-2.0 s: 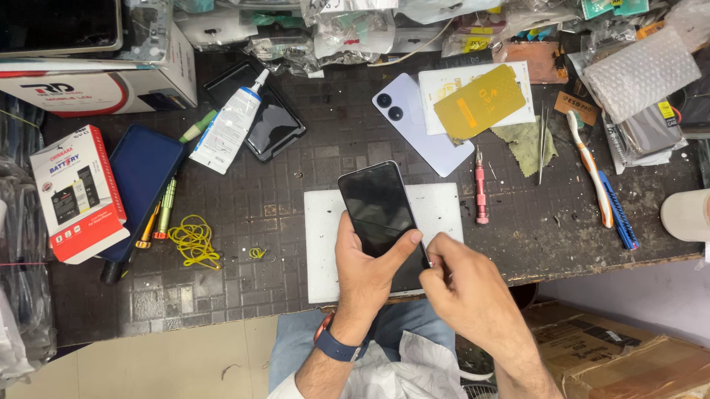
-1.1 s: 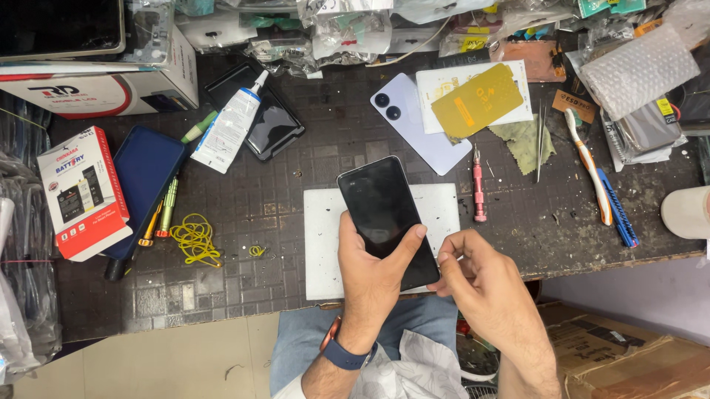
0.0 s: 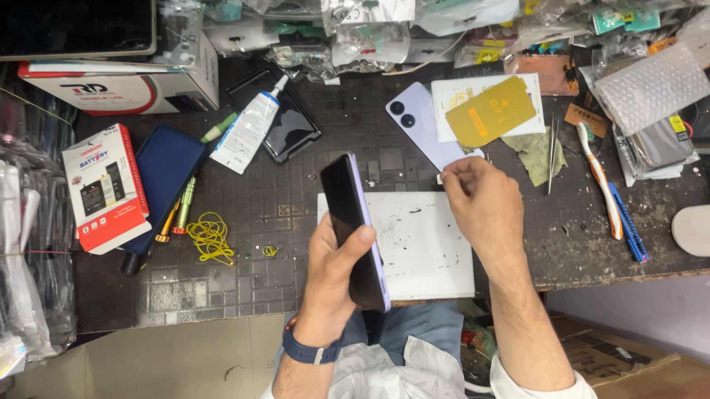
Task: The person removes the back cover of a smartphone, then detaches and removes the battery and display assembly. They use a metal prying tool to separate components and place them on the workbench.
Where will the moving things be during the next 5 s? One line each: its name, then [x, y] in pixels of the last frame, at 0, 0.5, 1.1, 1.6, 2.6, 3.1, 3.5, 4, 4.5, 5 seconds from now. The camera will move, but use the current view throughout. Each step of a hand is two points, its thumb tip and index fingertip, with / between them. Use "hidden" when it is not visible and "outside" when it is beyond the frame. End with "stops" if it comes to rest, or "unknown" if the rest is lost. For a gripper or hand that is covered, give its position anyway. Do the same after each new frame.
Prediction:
smartphone body with black screen and battery: [353, 231] [310, 256] [346, 238] [378, 233] [384, 236] [378, 237] [379, 236] [385, 237] [395, 242] [398, 243]
lavender phone mid-frame: [369, 231] [311, 259] [344, 240] [395, 229] [409, 236] [400, 237] [402, 236] [411, 239] [419, 246] [425, 238]
left hand: [368, 231]/[368, 211] [258, 260]/[349, 217] [337, 244]/[363, 185] [408, 251]/[375, 192] [417, 259]/[381, 191] [409, 257]/[375, 193] [411, 258]/[376, 191] [417, 264]/[382, 194] [411, 272]/[387, 197] [423, 287]/[396, 203]
right hand: [449, 176]/[452, 175] [450, 187]/[463, 168] [444, 267]/[446, 257] [412, 292]/[413, 268] [413, 278]/[418, 266] [415, 298]/[408, 269] [414, 298]/[410, 273] [421, 287]/[415, 271] [419, 266]/[423, 251] [432, 242]/[435, 204]

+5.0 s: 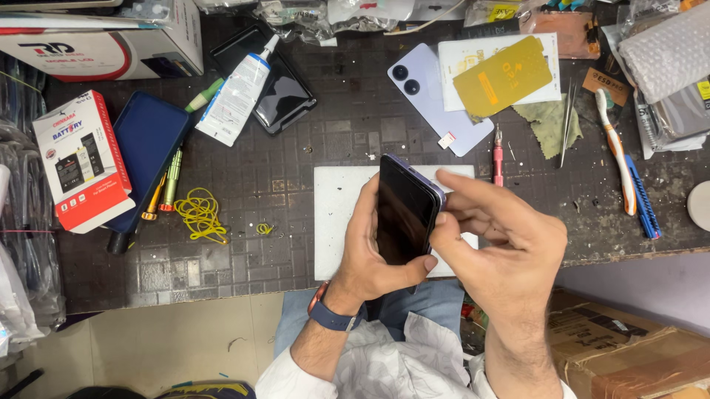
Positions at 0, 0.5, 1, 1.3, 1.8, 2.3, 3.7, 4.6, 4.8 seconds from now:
smartphone body with black screen and battery: [406, 216] [418, 220] [420, 225] [427, 231] [475, 215] [453, 218] [389, 196] [392, 211] [395, 215]
lavender phone mid-frame: [435, 211] [444, 198] [444, 198] [452, 206] [486, 182] [462, 208] [396, 196] [404, 211] [411, 215]
left hand: [431, 263]/[403, 171] [437, 268]/[408, 173] [441, 269]/[409, 178] [449, 279]/[416, 186] [374, 208]/[368, 157] [359, 198]/[356, 187] [392, 169]/[390, 159] [417, 191]/[396, 160] [426, 200]/[397, 155]
right hand: [444, 216]/[449, 173] [466, 215]/[464, 204] [468, 214]/[461, 203] [437, 227]/[448, 203] [507, 230]/[559, 234] [466, 261]/[515, 270] [410, 267]/[426, 248] [422, 288]/[430, 282] [424, 293]/[430, 283]

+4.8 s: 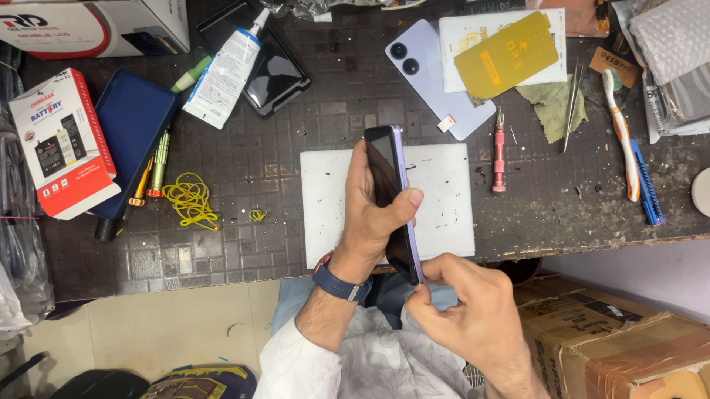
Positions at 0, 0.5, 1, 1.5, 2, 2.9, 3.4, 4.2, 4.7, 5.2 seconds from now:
smartphone body with black screen and battery: [390, 206] [386, 206] [392, 210] [395, 206] [403, 212] [409, 215] [405, 214] [408, 207] [424, 224] [424, 242]
lavender phone mid-frame: [407, 206] [402, 204] [408, 207] [416, 202] [422, 208] [434, 216] [434, 213] [422, 198] [437, 221] [435, 236]
left hand: [423, 191]/[393, 144] [418, 195]/[392, 148] [428, 205]/[397, 141] [431, 212]/[404, 155] [438, 213]/[409, 149] [432, 224]/[401, 140] [438, 229]/[408, 144] [432, 242]/[418, 152] [432, 255]/[435, 181] [441, 263]/[440, 190]
right hand: [420, 286]/[427, 276] [426, 288]/[421, 245] [424, 284]/[424, 254] [426, 258]/[426, 219] [424, 237]/[427, 208] [439, 214]/[443, 167] [438, 208]/[437, 152] [451, 241]/[466, 210] [463, 264]/[474, 233] [463, 275]/[472, 252]

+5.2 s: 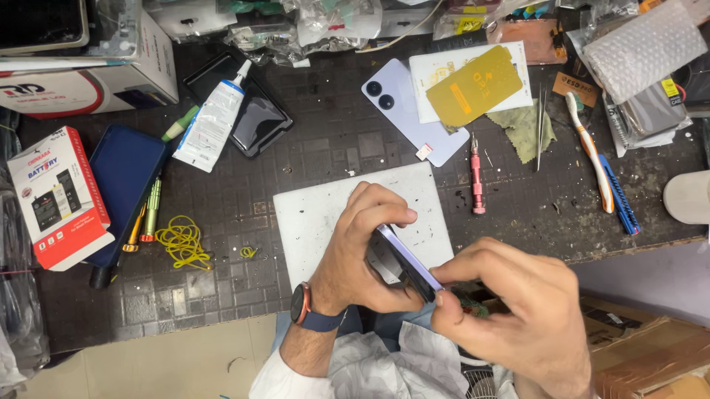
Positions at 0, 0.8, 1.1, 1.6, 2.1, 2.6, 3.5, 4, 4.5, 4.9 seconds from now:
smartphone body with black screen and battery: [399, 264] [413, 249] [416, 249] [420, 236] [376, 241] [362, 217] [366, 225] stops
lavender phone mid-frame: [409, 257] [420, 228] [424, 229] [423, 229] [384, 238] [370, 215] [374, 221] stops
left hand: [420, 283]/[409, 214] [391, 280]/[337, 212] [353, 265]/[322, 229] [351, 262]/[344, 229] [359, 200]/[349, 171] [352, 180]/[343, 159] [362, 190]/[343, 156] [361, 191]/[345, 152] [357, 195]/[337, 153] [364, 194]/[340, 151]
right hand: [438, 293]/[443, 270] [420, 256]/[444, 232] [422, 260]/[447, 235] [441, 261]/[481, 257] [381, 291]/[411, 273] [395, 284]/[404, 263] [402, 290]/[407, 275] [396, 298]/[405, 295] [403, 301]/[405, 273] [400, 300]/[410, 262]

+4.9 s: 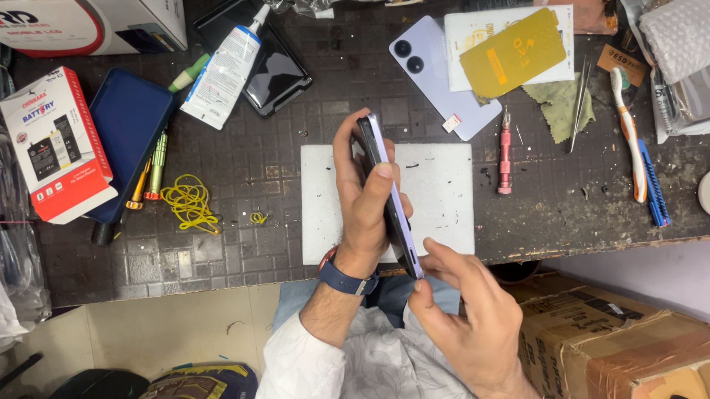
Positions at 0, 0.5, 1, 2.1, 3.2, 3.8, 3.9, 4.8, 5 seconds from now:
smartphone body with black screen and battery: [387, 198] [380, 206] [356, 209] [354, 209] [361, 204] stops
lavender phone mid-frame: [397, 196] [387, 201] [368, 202] [370, 197] [378, 191] stops
left hand: [389, 165]/[362, 114] [375, 173]/[347, 117] [334, 177]/[346, 118] [332, 169]/[362, 123] [342, 159]/[368, 128] [342, 159]/[369, 127] [343, 159]/[368, 128] [329, 160]/[366, 122] [334, 158]/[367, 122]
right hand: [418, 281]/[433, 242] [424, 277]/[431, 248] [413, 276]/[430, 241] [432, 246]/[431, 226] [402, 220]/[418, 200] [404, 224]/[416, 202] [406, 228]/[416, 205] [408, 224]/[419, 204] [391, 230]/[414, 205]

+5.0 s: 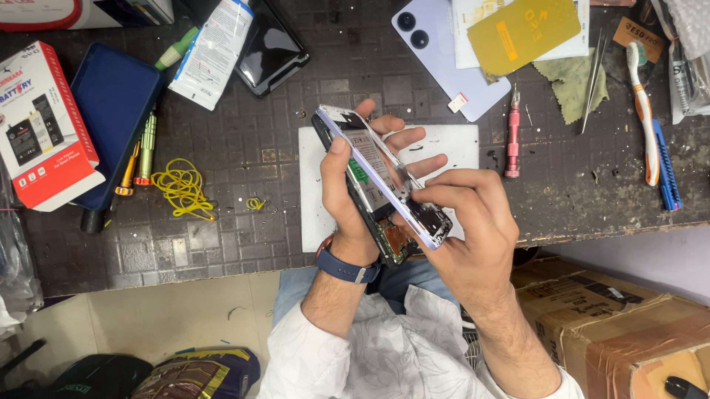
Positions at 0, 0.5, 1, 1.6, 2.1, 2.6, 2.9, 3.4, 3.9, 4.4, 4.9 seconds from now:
smartphone body with black screen and battery: [365, 191] [364, 190] [361, 187] [368, 185] [360, 187] [425, 184] [477, 182] [479, 183] [475, 183] [426, 179] [389, 172]
lavender phone mid-frame: [385, 177] [394, 168] [479, 124] [426, 62] [395, 74] stops
left hand: [337, 141]/[371, 102] [333, 143]/[368, 95] [310, 147]/[365, 96] [325, 137]/[366, 100] [307, 142]/[362, 100] [362, 155]/[394, 95] [403, 185]/[426, 110] [412, 198]/[417, 117] [406, 193]/[411, 119] [343, 163]/[401, 88] [320, 140]/[400, 99]
right hand: [397, 218]/[423, 193] [423, 196]/[436, 186] [499, 164]/[515, 160] [470, 96]/[473, 74] [440, 183]/[464, 132] [443, 248]/[490, 182] [516, 242]/[583, 172] [524, 238]/[602, 158] [519, 234]/[600, 157] [432, 238]/[521, 206] [426, 242]/[437, 224]

